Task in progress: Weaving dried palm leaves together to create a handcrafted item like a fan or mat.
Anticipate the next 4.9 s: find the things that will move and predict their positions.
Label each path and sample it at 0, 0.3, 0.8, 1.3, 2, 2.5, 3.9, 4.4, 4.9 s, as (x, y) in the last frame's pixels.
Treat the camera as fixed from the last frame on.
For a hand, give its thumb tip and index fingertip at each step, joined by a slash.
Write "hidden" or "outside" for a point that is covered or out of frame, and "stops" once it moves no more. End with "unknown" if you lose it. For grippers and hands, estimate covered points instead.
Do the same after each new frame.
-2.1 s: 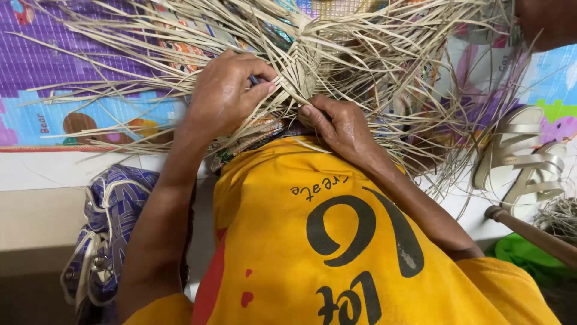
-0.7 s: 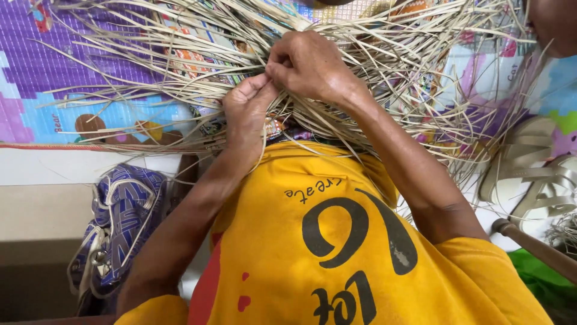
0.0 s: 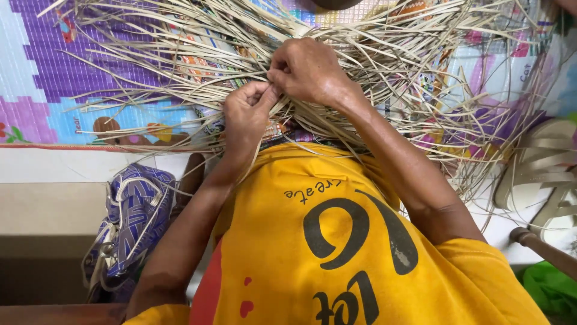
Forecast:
partly woven dried palm leaf piece: (290, 79) (295, 83) (312, 83) (314, 80) (324, 71) (314, 71) (311, 70) (319, 58) (326, 68)
left hand: (280, 89)/(283, 93) (279, 96)/(276, 99) (294, 99)/(300, 103) (293, 97)/(295, 107) (306, 79)/(315, 89) (300, 78)/(277, 87) (279, 82)/(286, 71) (301, 70)/(303, 66) (312, 71)/(309, 66)
right hand: (276, 73)/(281, 78) (280, 72)/(276, 66) (305, 109)/(310, 110) (403, 109)/(406, 105) (319, 109)/(320, 91) (316, 117)/(305, 104) (465, 119)/(471, 104) (315, 40)/(304, 39) (316, 48)/(319, 50)

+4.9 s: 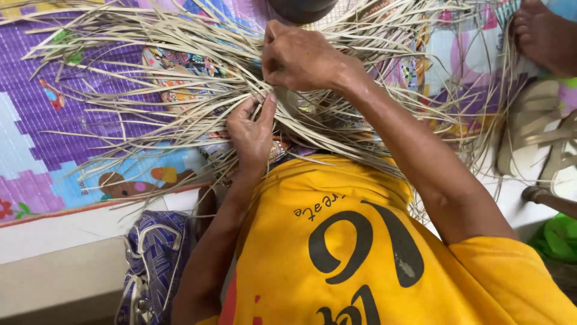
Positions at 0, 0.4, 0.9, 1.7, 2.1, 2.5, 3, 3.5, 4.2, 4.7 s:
partly woven dried palm leaf piece: (287, 93) (285, 99) (287, 99) (278, 99) (307, 85) (286, 89) (276, 104) (276, 104) (273, 107) (270, 105)
left hand: (272, 100)/(270, 96) (268, 101)/(266, 102) (272, 103)/(269, 103) (259, 114)/(248, 98) (278, 95)/(278, 91) (250, 112)/(243, 106) (252, 116)/(241, 116) (250, 120)/(247, 121) (253, 128)/(260, 132) (255, 126)/(262, 125)
right hand: (273, 77)/(277, 77) (271, 86)/(270, 87) (268, 82)/(270, 80) (251, 98)/(261, 97) (131, 132)/(167, 101) (291, 112)/(288, 100) (282, 133)/(294, 120) (283, 131)/(293, 127) (265, 122)/(265, 119) (265, 135)/(266, 134)

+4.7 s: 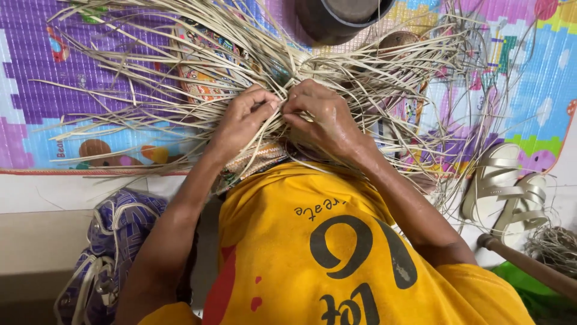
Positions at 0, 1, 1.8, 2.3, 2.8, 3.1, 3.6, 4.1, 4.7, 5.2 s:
left hand: (275, 108)/(281, 109) (282, 109)/(283, 105) (280, 105)/(279, 104) (281, 110)/(278, 109) (277, 107)/(277, 102) (276, 107)/(275, 108) (273, 104)/(277, 104) (277, 104)/(277, 105) (276, 100)/(276, 107) (288, 107)/(286, 109)
right hand: (285, 118)/(286, 117) (296, 113)/(296, 109) (288, 122)/(294, 116) (278, 71)/(287, 86) (280, 109)/(282, 101) (286, 116)/(288, 107) (283, 100)/(283, 83) (294, 102)/(294, 90) (296, 121)/(293, 119) (294, 120)/(299, 116)

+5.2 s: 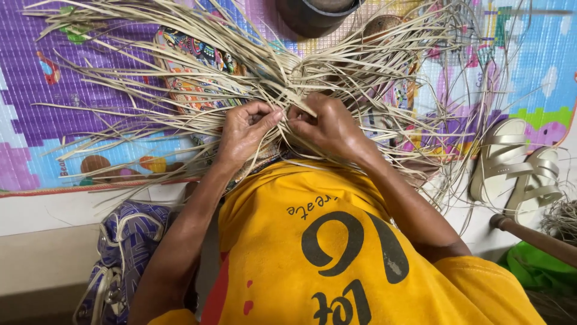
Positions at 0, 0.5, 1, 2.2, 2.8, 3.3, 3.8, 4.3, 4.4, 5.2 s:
left hand: (283, 112)/(282, 115) (283, 111)/(282, 117) (283, 116)/(277, 115) (280, 108)/(279, 117) (284, 108)/(284, 115) (285, 118)/(284, 110) (286, 112)/(282, 107) (278, 103)/(271, 121) (279, 101)/(273, 122) (289, 119)/(292, 111)
right hand: (291, 125)/(295, 121) (287, 130)/(288, 127) (282, 93)/(286, 80) (300, 120)/(295, 112) (290, 118)/(288, 120) (289, 97)/(287, 86) (282, 100)/(291, 99) (291, 126)/(295, 121) (295, 125)/(298, 112) (272, 96)/(293, 93)

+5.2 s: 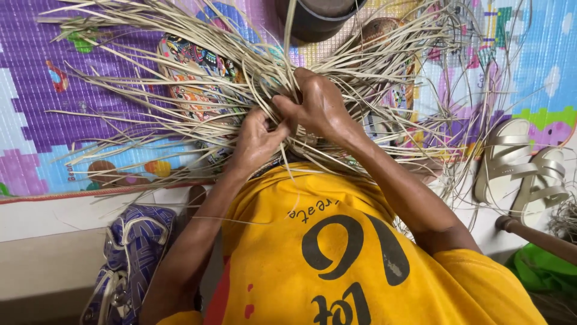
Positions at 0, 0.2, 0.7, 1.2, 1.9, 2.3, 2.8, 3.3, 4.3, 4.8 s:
partly woven dried palm leaf piece: (290, 107) (291, 98) (298, 101) (300, 95) (296, 105) (292, 101) (289, 103) (291, 104) (280, 104) (278, 105)
left hand: (291, 122)/(293, 115) (286, 123)/(288, 113) (288, 115)/(289, 108) (295, 115)/(300, 107) (290, 116)/(289, 114) (284, 107)/(281, 112) (276, 103)/(277, 103) (276, 109)/(271, 130) (267, 117)/(257, 127) (265, 120)/(260, 124)
right hand: (273, 100)/(294, 96) (281, 105)/(299, 92) (301, 120)/(312, 111) (301, 100)/(300, 94) unknown

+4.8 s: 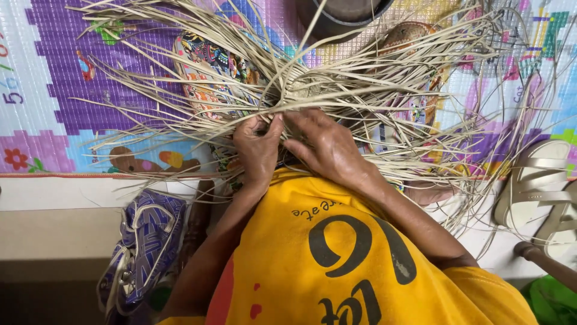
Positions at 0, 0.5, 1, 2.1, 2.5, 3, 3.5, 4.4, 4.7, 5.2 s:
partly woven dried palm leaf piece: (293, 104) (299, 112) (303, 107) (310, 100) (299, 112) (303, 107) (297, 116) (297, 114) stops
left hand: (279, 118)/(273, 122) (295, 124)/(281, 105) (301, 121)/(285, 94) (312, 114)/(309, 101) (314, 107)/(310, 113) (282, 104)/(286, 99) (280, 131)/(279, 125) (276, 123)/(277, 120) stops
right hand: (289, 138)/(287, 117) (300, 114)/(297, 113) (314, 117)/(305, 115) (316, 116)/(320, 114) (335, 114)/(326, 106) (314, 114)/(305, 106) (314, 119)/(309, 107) (303, 137)/(311, 142) (304, 138)/(310, 142) (301, 136)/(306, 139)

